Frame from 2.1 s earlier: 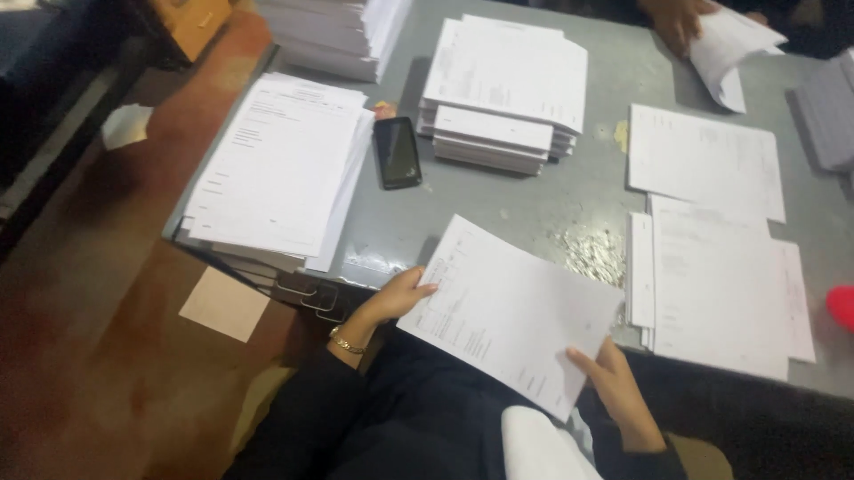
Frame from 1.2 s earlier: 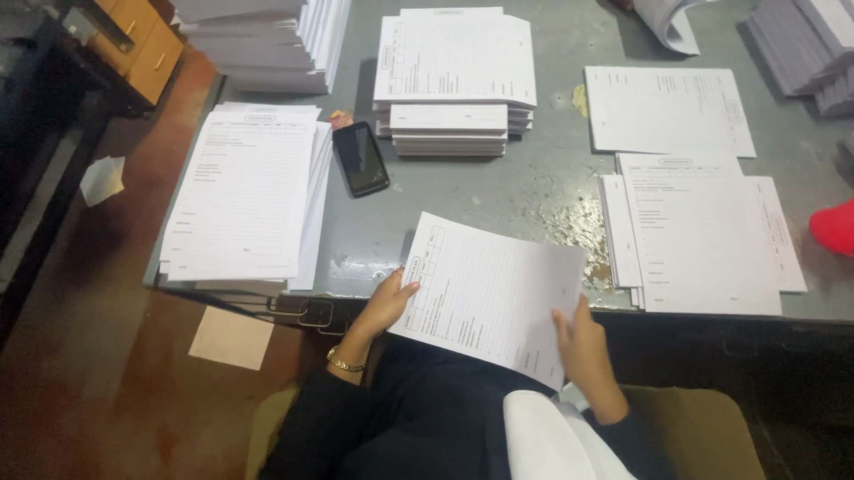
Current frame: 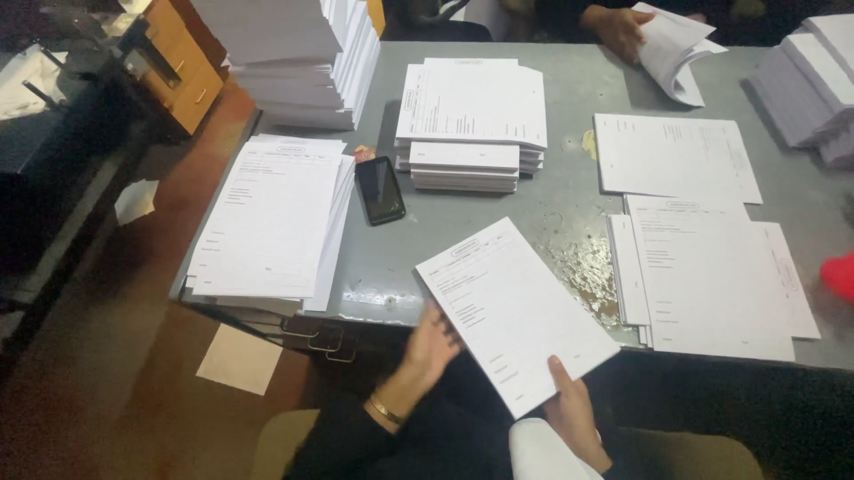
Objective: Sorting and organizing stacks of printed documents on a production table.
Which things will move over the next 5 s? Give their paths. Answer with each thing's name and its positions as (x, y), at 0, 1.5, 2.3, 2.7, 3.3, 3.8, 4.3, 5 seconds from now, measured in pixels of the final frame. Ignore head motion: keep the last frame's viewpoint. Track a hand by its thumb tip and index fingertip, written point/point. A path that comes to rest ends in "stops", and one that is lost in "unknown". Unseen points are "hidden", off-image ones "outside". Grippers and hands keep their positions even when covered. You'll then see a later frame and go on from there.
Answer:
thick stack of printed forms: (515, 315) (453, 366) (510, 286) (513, 290) (509, 286) (509, 287) (484, 308) (510, 309)
left hand: (432, 306)/(454, 302) (378, 381)/(380, 357) (425, 291)/(415, 268) (434, 298)/(413, 265) (421, 289)/(419, 277) (424, 293)/(416, 277) (424, 313)/(415, 309) (427, 343)/(449, 339)
right hand: (552, 360)/(545, 351) (556, 368)/(520, 364) (562, 303)/(583, 280) (559, 299)/(587, 269) (558, 297)/(576, 276) (545, 307)/(569, 280) (547, 320)/(551, 306) (548, 365)/(563, 337)

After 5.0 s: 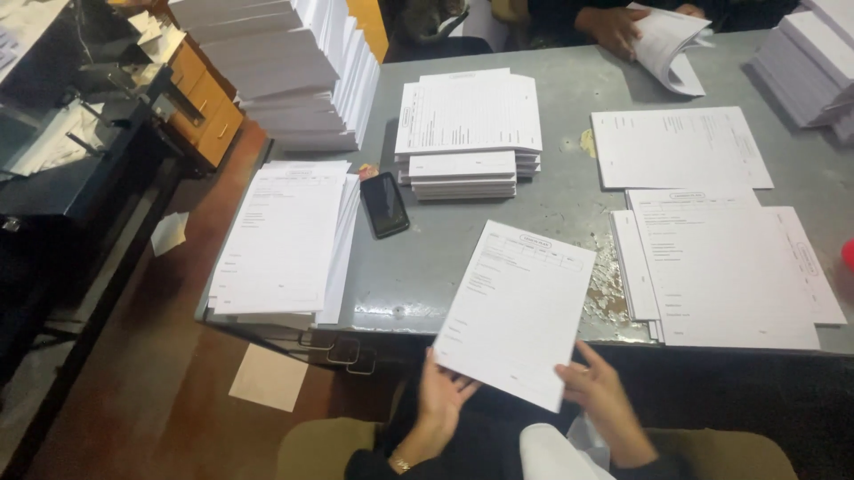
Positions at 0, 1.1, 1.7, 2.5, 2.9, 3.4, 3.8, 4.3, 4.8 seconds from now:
thick stack of printed forms: (515, 313) (557, 321) (461, 118) (454, 117) (453, 113) (454, 112) (461, 116) stops
left hand: (437, 351)/(460, 347) (490, 350)/(484, 350) (424, 289)/(429, 285) (418, 282)/(424, 277) (418, 280)/(424, 276) (419, 281)/(424, 277) (423, 285)/(428, 280) (431, 290)/(436, 280) (435, 293)/(438, 290)
right hand: (559, 368)/(575, 340) (605, 381)/(610, 346) (464, 169)/(481, 151) (459, 162)/(480, 160) (461, 157)/(481, 165) (458, 154)/(479, 161) (471, 176)/(478, 179) (650, 304)/(682, 304) (677, 314)/(684, 304)

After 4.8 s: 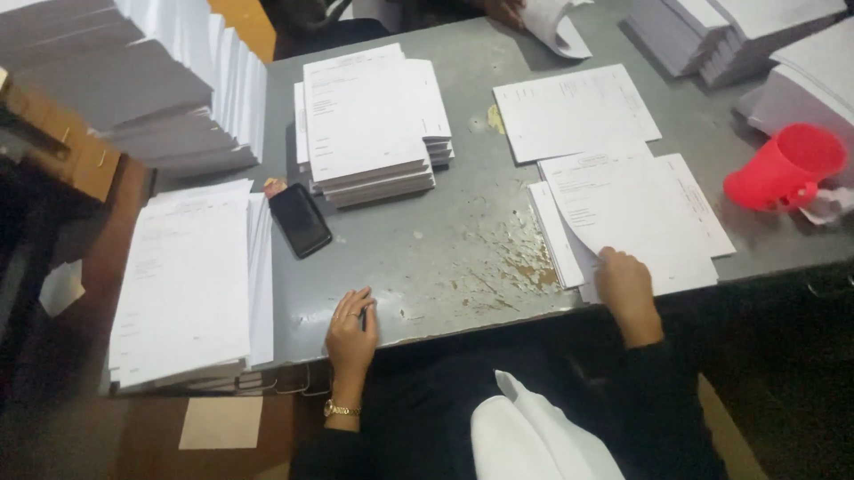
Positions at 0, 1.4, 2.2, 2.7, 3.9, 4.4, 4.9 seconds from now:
thin set of printed forms: (624, 219) (625, 216) (571, 199) (448, 293) (449, 286) hidden hidden
thin set of printed forms: hidden hidden (635, 222) (635, 222) (575, 214) (455, 286) (454, 285)
left hand: (371, 308)/(374, 304) (370, 307)/(372, 302) (356, 294)/(380, 282) (413, 298)/(402, 283) (413, 305)/(419, 294) (412, 301)/(410, 292) (420, 303)/(404, 288)
right hand: (602, 272)/(607, 261) (618, 280)/(615, 255) (596, 281)/(588, 270) (560, 294)/(553, 277) (591, 272)/(592, 267) (502, 326)/(488, 320) (584, 267)/(607, 251)

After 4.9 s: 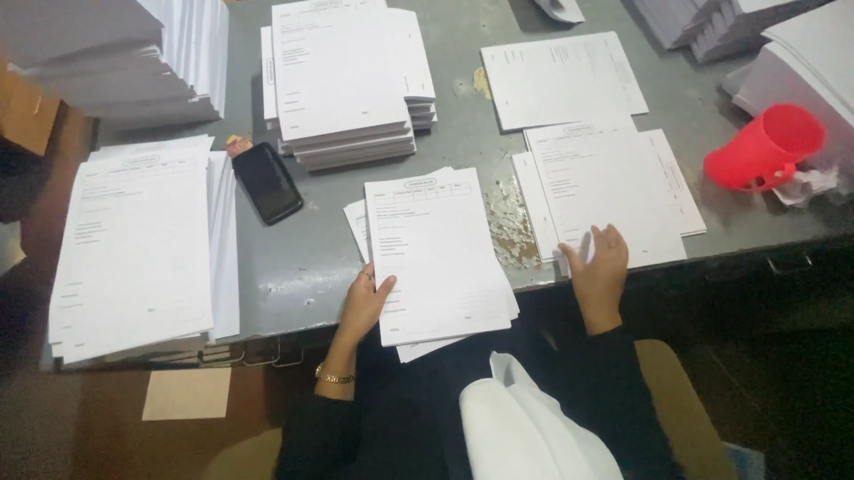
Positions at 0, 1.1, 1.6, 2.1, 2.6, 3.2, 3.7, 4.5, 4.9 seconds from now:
thin set of printed forms: (603, 195) (619, 196) (429, 255) (442, 256) (447, 259) (445, 254) (432, 264) hidden hidden
thin set of printed forms: hidden (591, 193) (591, 193) (591, 193) (591, 193) (604, 187) (481, 197) (444, 271) (438, 270)
right hand: (565, 243)/(589, 228) (644, 242)/(649, 243) (429, 317)/(416, 301) (422, 326)/(411, 305) (570, 248)/(565, 227) (597, 223)/(595, 207) (536, 271)/(521, 244) (553, 246)/(578, 232) (586, 244)/(587, 234)

